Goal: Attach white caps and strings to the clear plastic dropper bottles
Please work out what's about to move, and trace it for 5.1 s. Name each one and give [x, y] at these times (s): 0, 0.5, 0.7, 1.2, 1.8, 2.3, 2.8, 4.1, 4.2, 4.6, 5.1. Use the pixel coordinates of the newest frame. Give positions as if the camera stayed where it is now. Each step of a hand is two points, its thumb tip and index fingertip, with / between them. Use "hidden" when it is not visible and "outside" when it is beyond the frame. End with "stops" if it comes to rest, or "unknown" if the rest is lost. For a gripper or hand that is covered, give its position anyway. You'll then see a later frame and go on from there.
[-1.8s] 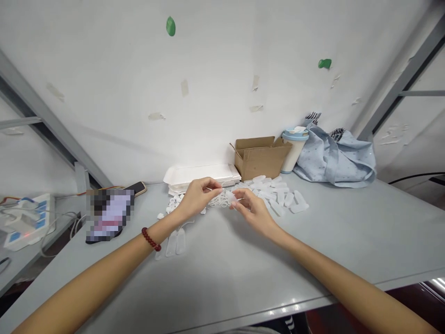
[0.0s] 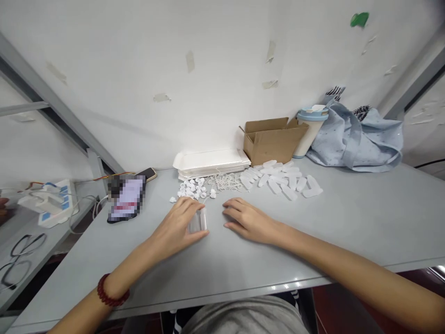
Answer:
clear plastic dropper bottle: hidden hidden hidden [237, 206] [241, 203] [243, 197] [240, 199] [234, 196] [235, 197] [236, 199] [236, 203]
white nozzle cap with string: hidden hidden hidden hidden hidden hidden [209, 170] [227, 195] [228, 195] stops
left hand: [207, 230]/[208, 209] [203, 229]/[206, 211] [203, 230]/[207, 212] [207, 232]/[210, 211] [212, 176]/[218, 176] [216, 171]/[215, 175] [210, 171]/[207, 177] [229, 198]/[228, 201] [229, 196]/[229, 204] [231, 199]/[233, 204] [229, 210]/[230, 196]
right hand: [226, 225]/[223, 218] [231, 219]/[225, 206] [231, 219]/[225, 205] [236, 213]/[232, 202] [242, 206]/[243, 204] [242, 200]/[242, 198] [241, 203]/[238, 199] [236, 202]/[231, 189] [237, 203]/[229, 189] [237, 205]/[231, 194] [235, 201]/[231, 197]

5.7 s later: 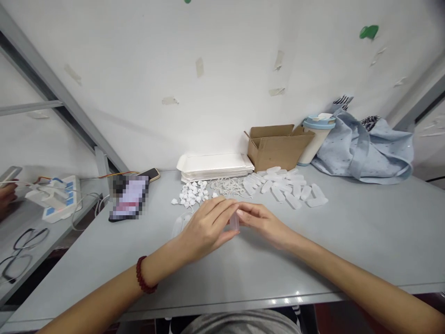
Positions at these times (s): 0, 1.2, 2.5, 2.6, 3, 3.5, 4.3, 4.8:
clear plastic dropper bottle: [234, 221] [213, 229] [212, 226] [212, 226] [212, 226] [212, 226] [212, 226] hidden
clear plastic dropper bottle: hidden hidden hidden hidden [252, 190] [259, 190] [237, 209] [234, 217]
white nozzle cap with string: hidden hidden hidden hidden [221, 179] [212, 200] [217, 213] [221, 219]
left hand: [236, 230]/[242, 207] [215, 235]/[221, 221] [229, 193]/[231, 191] [232, 192]/[232, 193] [222, 181]/[222, 183] [214, 201]/[212, 205] [218, 213]/[218, 220] [223, 220]/[221, 229]
right hand: [236, 213]/[223, 210] [232, 234]/[218, 222] [261, 194]/[243, 191] [259, 193]/[243, 192] [254, 194]/[248, 196] [256, 194]/[254, 190] [242, 216]/[235, 205] [240, 223]/[227, 212]

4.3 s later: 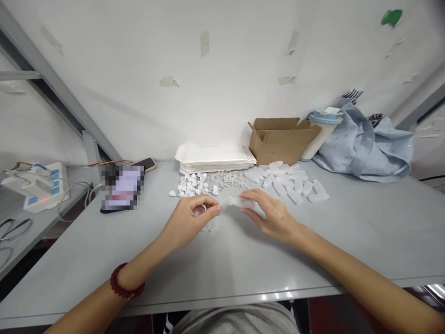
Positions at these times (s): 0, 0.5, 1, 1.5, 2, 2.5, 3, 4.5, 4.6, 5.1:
clear plastic dropper bottle: [241, 202] [238, 210] [239, 217] [240, 215] [234, 214] [228, 215] [223, 217] stops
white nozzle cap with string: [220, 206] [225, 212] [225, 213] [234, 199] [232, 200] hidden hidden [224, 204] stops
left hand: [222, 206]/[221, 213] [227, 214]/[224, 223] [232, 216]/[229, 223] [231, 215]/[230, 208] [239, 226]/[238, 202] [231, 225]/[232, 205] [224, 227]/[230, 203] [241, 184]/[240, 184] [242, 184]/[240, 187] [231, 171]/[231, 176]
right hand: [246, 210]/[240, 199] [244, 217]/[232, 205] [242, 222]/[230, 211] [242, 213]/[235, 204] [240, 210]/[228, 197] [235, 215]/[225, 205] [232, 220]/[226, 210] [272, 182]/[256, 176] [268, 183]/[251, 175] [252, 190]/[249, 185]

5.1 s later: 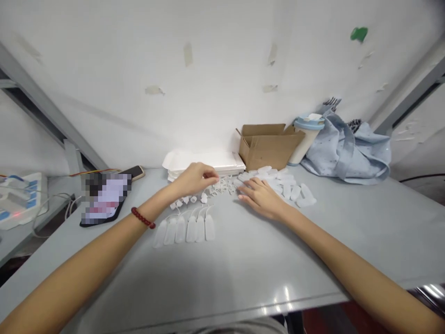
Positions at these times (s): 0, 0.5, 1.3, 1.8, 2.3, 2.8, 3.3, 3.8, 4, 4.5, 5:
clear plastic dropper bottle: [243, 192] [243, 196] [223, 227] [221, 228] [223, 226] [226, 222] [219, 226] [217, 237] stops
white nozzle cap with string: [218, 178] [207, 206] [213, 216] [216, 221] [216, 216] [217, 214] [219, 212] hidden hidden hidden [215, 217]
left hand: [217, 182]/[218, 186] [207, 206]/[207, 208] [214, 220]/[214, 222] [219, 225]/[216, 224] [218, 224]/[217, 219] [227, 235]/[233, 215] [223, 232]/[224, 216] [220, 240]/[224, 225] [218, 241]/[223, 226] [209, 216]/[211, 208] [206, 184]/[204, 178]
right hand: [239, 200]/[238, 194] [241, 199]/[236, 196] [218, 236]/[224, 233] [220, 234]/[218, 227] [222, 229]/[214, 218] [224, 215]/[223, 214] [229, 208]/[232, 203] [246, 190]/[244, 189] [251, 186]/[247, 184] [251, 191]/[241, 188] [252, 189]/[243, 187]

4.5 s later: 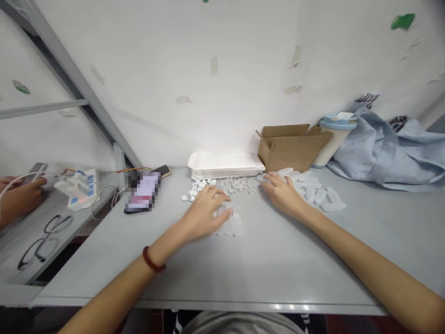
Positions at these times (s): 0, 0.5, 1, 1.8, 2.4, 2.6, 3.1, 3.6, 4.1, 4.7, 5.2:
clear plastic dropper bottle: hidden [266, 184] [265, 189] [262, 193] [256, 197] [251, 203] [248, 208] [251, 207] [248, 211] [251, 211] [244, 221]
white nozzle cap with string: hidden hidden hidden [233, 176] [234, 180] [238, 199] [241, 203] [245, 203] [243, 205] [249, 200] [243, 209]
left hand: [228, 209]/[230, 202] [224, 180]/[222, 174] [227, 175]/[221, 179] [238, 173]/[236, 173] [238, 181]/[237, 184] [242, 196]/[240, 199] [246, 206]/[243, 205] [248, 208]/[245, 203] [249, 209]/[247, 207] [248, 217]/[252, 201] [245, 228]/[246, 214]
right hand: [268, 188]/[259, 186] [270, 186]/[261, 184] [262, 189]/[259, 187] [258, 194]/[256, 191] [254, 199]/[251, 194] [249, 205]/[248, 203] [244, 215]/[249, 214] [247, 211]/[247, 202] [244, 220]/[247, 210] [248, 206]/[249, 206] [244, 216]/[244, 220]

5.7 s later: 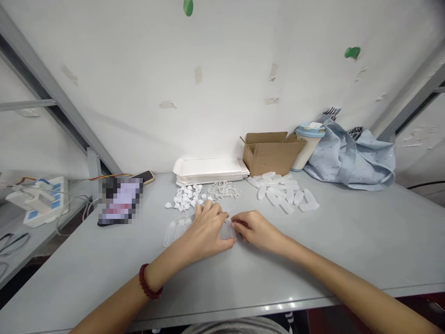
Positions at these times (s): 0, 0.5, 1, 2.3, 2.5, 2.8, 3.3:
clear plastic dropper bottle: hidden hidden hidden hidden hidden [258, 191] [253, 203]
white nozzle cap with string: hidden hidden hidden [211, 182] [206, 180] [197, 192] [212, 203]
left hand: [230, 237]/[230, 223] [237, 232]/[229, 216] [217, 198]/[221, 196] [210, 184]/[213, 187] [205, 180]/[207, 183] [199, 192]/[198, 192] [210, 207]/[212, 205]
right hand: [235, 224]/[242, 235] [238, 223]/[241, 236] [264, 192]/[255, 190] unknown

